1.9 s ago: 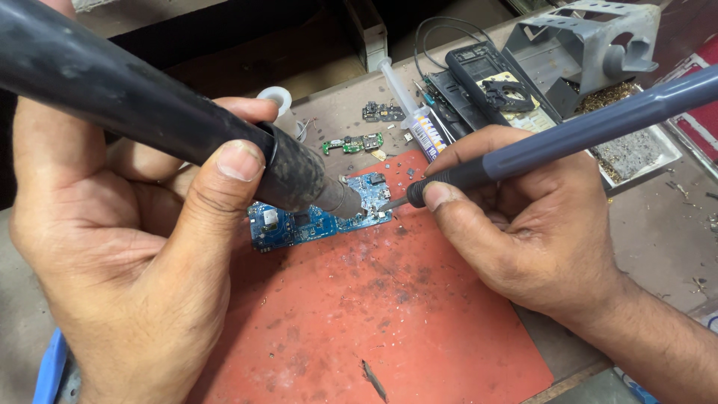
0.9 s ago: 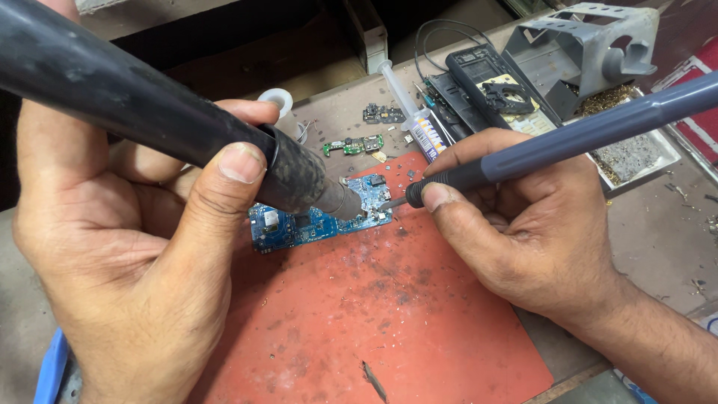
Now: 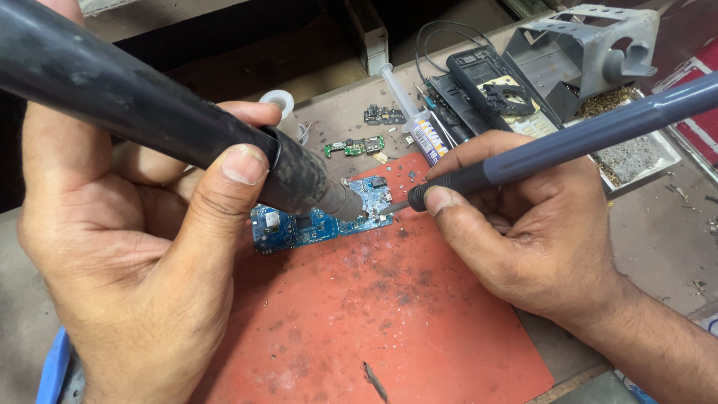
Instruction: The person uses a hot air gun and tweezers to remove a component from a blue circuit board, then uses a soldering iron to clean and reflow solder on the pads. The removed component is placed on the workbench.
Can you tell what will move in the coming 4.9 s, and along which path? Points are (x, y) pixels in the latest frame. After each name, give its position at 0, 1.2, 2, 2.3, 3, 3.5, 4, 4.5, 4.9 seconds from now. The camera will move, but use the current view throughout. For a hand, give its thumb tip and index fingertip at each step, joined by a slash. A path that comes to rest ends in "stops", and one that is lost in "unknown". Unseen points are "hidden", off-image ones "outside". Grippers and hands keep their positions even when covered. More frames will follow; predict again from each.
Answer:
left hand: (254, 143)/(74, 11) (256, 145)/(76, 15) (255, 145)/(74, 13) (256, 151)/(76, 17) (253, 147)/(68, 16) (257, 138)/outside (255, 148)/(74, 12) (257, 146)/(75, 8) (261, 141)/outside

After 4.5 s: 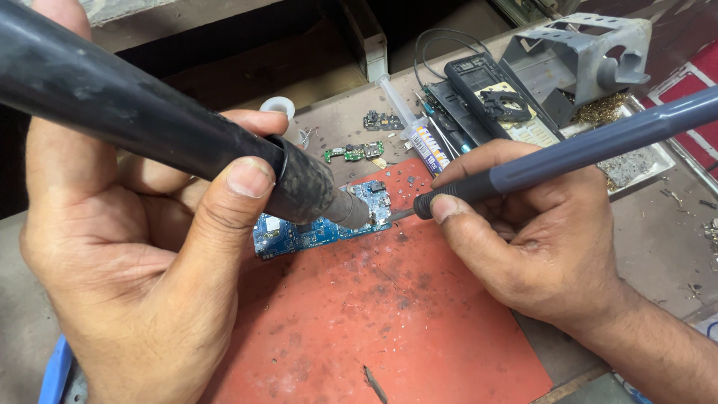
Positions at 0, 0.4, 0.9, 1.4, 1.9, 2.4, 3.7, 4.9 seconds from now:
black hot air gun: (174, 128) (175, 126) (181, 131) (179, 132) (182, 132) (181, 129) (192, 120) (195, 121)
left hand: (260, 153)/(82, 20) (264, 149)/(82, 11) (269, 154)/(86, 19) (267, 154)/(76, 14) (268, 158)/(88, 28) (267, 158)/(84, 21) (284, 150)/(94, 24) (285, 152)/(92, 23)
right hand: (447, 204)/(443, 200) (445, 207)/(443, 200) (445, 207)/(442, 201) (446, 208)/(441, 200) (444, 208)/(442, 200) (445, 206)/(443, 199) (451, 192)/(448, 181) (446, 195)/(446, 183)

